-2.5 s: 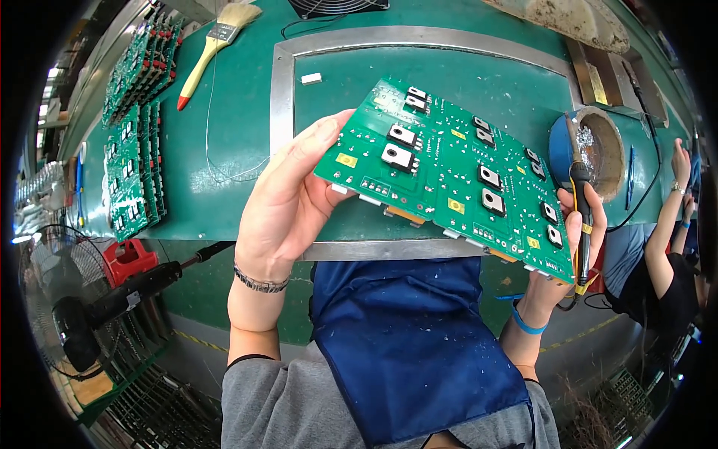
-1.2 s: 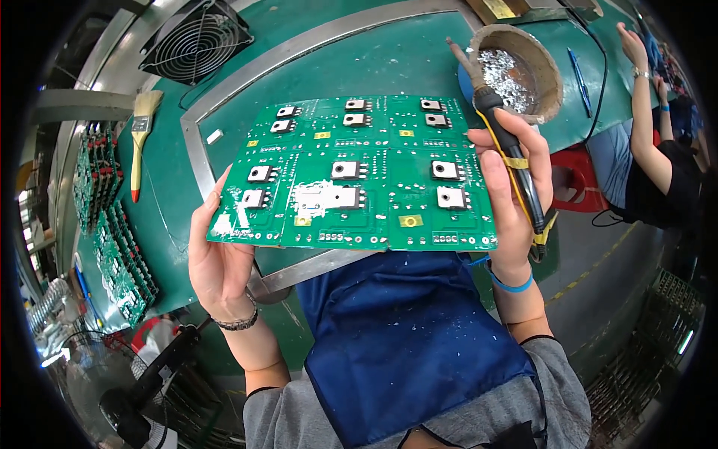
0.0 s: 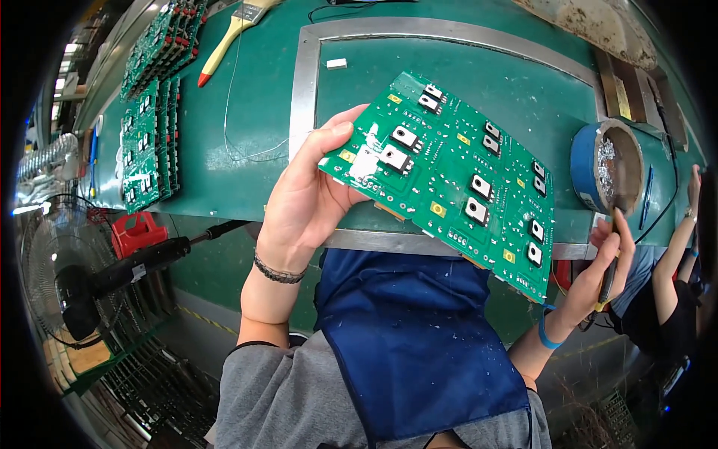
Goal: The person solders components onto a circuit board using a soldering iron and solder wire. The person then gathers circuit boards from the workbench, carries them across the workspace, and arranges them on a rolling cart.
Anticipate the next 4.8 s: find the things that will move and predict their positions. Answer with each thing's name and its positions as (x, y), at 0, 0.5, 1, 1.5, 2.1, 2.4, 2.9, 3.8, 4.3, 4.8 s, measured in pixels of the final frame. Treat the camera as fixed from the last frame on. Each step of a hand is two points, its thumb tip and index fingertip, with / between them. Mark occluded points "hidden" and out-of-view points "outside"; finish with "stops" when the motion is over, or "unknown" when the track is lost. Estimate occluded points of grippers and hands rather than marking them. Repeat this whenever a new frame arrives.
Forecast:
green circuit board panel: (451, 180) (460, 181) (471, 180) (470, 189) (470, 201) (470, 204) (467, 209) (468, 175) (454, 175) (454, 175)
black and yellow soldering iron: (613, 253) (589, 215) (597, 224) (604, 234) (615, 253) (618, 243) (627, 246) (575, 244) (615, 259) (561, 246)
thin silver solder wire: (233, 152) (233, 152) (233, 152) (233, 152) (233, 152) (233, 152) (233, 152) (233, 152) (233, 152) (282, 154)
left hand: (335, 122)/(375, 108) (339, 127)/(383, 108) (343, 138)/(385, 113) (336, 145)/(376, 114) (330, 142)/(378, 116) (337, 135)/(382, 121) (335, 141)/(385, 122) (387, 131)/(399, 106) (296, 147)/(287, 118) (282, 155)/(276, 144)
right hand: (619, 239)/(622, 215) (570, 224)/(590, 199) unknown

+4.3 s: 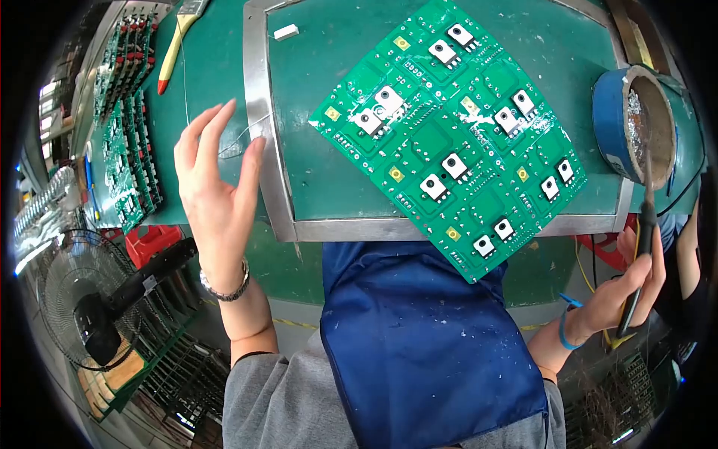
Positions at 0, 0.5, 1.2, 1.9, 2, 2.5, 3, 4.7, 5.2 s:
green circuit board panel: (451, 137) (451, 137) (451, 137) (451, 137) (451, 137) (451, 137) (451, 137) (449, 138) (458, 156)
black and yellow soldering iron: (645, 236) (588, 230) (502, 195) (495, 194) (492, 193) (490, 193) (489, 192) (595, 167) (620, 185)
thin silver solder wire: (230, 146) (254, 142) (366, 170) (378, 158) (374, 160) (376, 155) (381, 148) (215, 139) (215, 139)
left hand: (254, 138)/(236, 109) (244, 148)/(234, 139) (327, 199)/(333, 170) (350, 192)/(353, 162) (348, 193)/(351, 162) (352, 191)/(357, 161) (354, 186)/(366, 160) (326, 134)/(316, 101) (323, 123)/(316, 93)
right hand: (648, 259)/(657, 231) (616, 286)/(612, 225) (524, 225)/(534, 188) (515, 213)/(520, 177) (513, 215)/(517, 179) (503, 223)/(515, 186) (505, 224)/(515, 187) (530, 242)/(594, 167) (540, 264)/(622, 181)

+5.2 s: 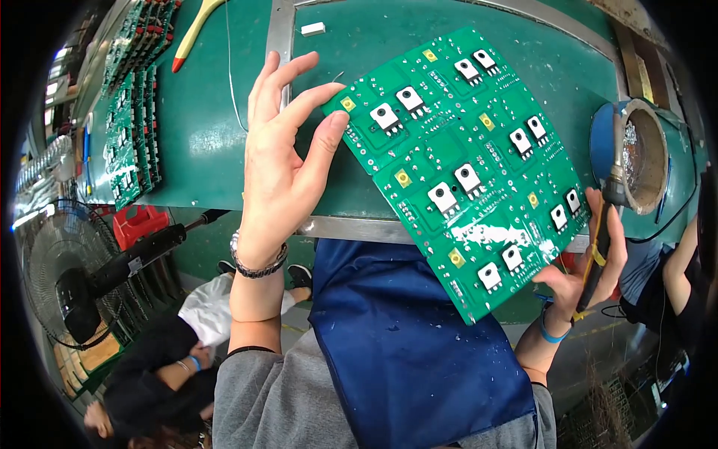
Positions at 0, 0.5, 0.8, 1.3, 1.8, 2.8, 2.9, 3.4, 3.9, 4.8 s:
green circuit board panel: (462, 168) (467, 182) (461, 182) (466, 181) (457, 189) (447, 169) (433, 167) (415, 146) (460, 143) (461, 138)
black and yellow soldering iron: (610, 208) (619, 214) (617, 231) (637, 257) (622, 224) (602, 212) (598, 199) (598, 162) (610, 193) (624, 189)
left hand: (342, 121)/(340, 92) (354, 137)/(346, 105) (376, 160)/(354, 115) (375, 164)/(346, 112) (364, 158)/(335, 97) (262, 126)/(279, 104) (250, 142)/(271, 112) (237, 147)/(261, 112) (285, 148)/(315, 106) (292, 140)/(327, 104)
right hand: (530, 276)/(613, 205) (543, 292)/(625, 217) (528, 296)/(623, 239) (521, 309)/(630, 283) (529, 305)/(632, 230) (507, 285)/(613, 218) (506, 268)/(610, 197) (513, 249)/(606, 161) (604, 219)/(612, 165) (615, 191)/(626, 152)

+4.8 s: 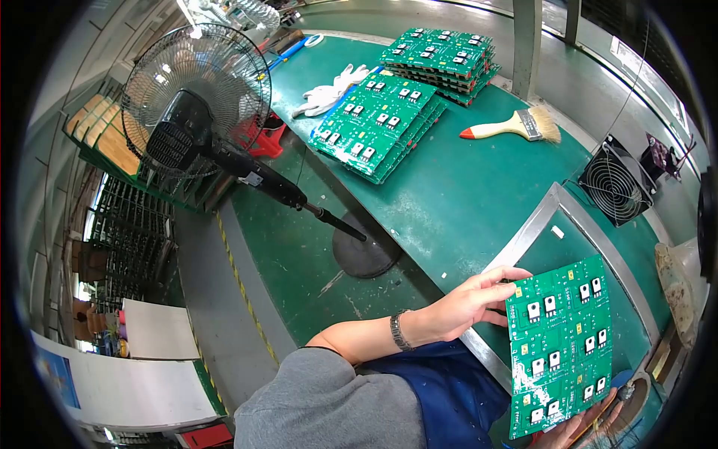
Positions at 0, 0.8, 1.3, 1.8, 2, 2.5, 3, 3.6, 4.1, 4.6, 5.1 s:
black and yellow soldering iron: (606, 413) (598, 413) (596, 410) (601, 404) (594, 403) (595, 396) (616, 413) hidden hidden hidden hidden
stack of green circuit boards: (440, 61) (440, 61) (440, 61) (440, 61) (440, 61) (433, 55) (437, 51) (419, 49) (439, 52) (366, 9) (303, 191)
left hand: (513, 285)/(530, 277) (522, 287)/(532, 264) (529, 292)/(528, 275) (512, 123)/(505, 115) (445, 48)/(455, 54) (444, 52)/(455, 56) (428, 52)/(428, 49) (414, 37)/(418, 40) (426, 31)/(434, 38) (322, 6)/(341, 11) (233, 205)/(291, 186)
right hand: (600, 413)/(621, 392) (582, 407)/(617, 385) (582, 406)/(604, 386) (576, 399)/(613, 390) (574, 396)/(610, 390) (568, 399)/(601, 390) (590, 437)/(608, 418) unknown

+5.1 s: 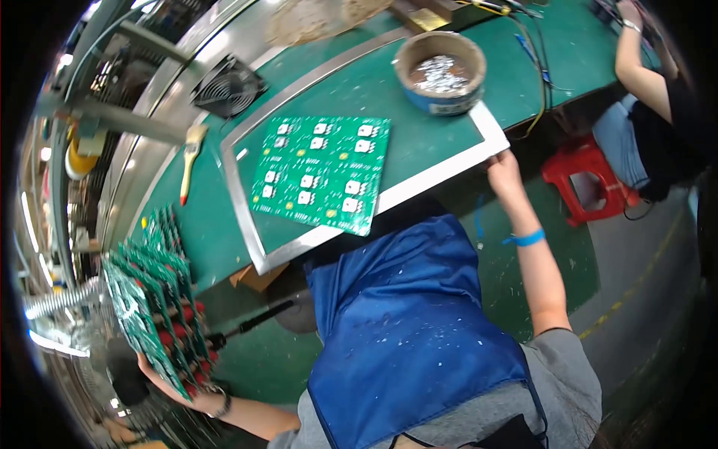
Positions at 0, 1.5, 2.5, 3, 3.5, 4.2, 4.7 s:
stack of green circuit boards: (159, 317) (164, 352) outside outside (165, 437) (170, 432) (170, 432)
left hand: (140, 351)/(154, 321) (180, 391)/(178, 362) outside outside (168, 443)/(169, 440) (172, 435)/(174, 433) (173, 443)/(179, 445)
right hand: (487, 148)/(480, 140) (288, 170)/(287, 167) (267, 361)/(272, 353) (231, 382)/(235, 376) (158, 411)/(163, 413) (150, 411)/(154, 415) (160, 421)/(163, 418)

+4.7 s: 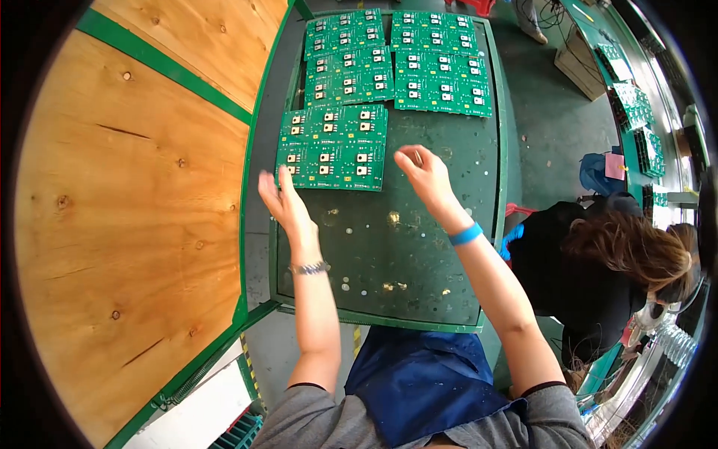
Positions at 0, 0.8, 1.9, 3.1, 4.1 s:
stack of green circuit boards: (333, 147) (325, 147) (437, 156) (337, 223) (441, 244)
left hand: (284, 166)/(275, 168) (277, 137)/(284, 144) (404, 141)/(390, 146) (300, 208)/(288, 208) (453, 309)/(448, 290)
right hand: (397, 155)/(400, 156) (362, 150)/(379, 143) (478, 168)/(488, 159) (374, 246)/(393, 218) (522, 321)/(517, 318)

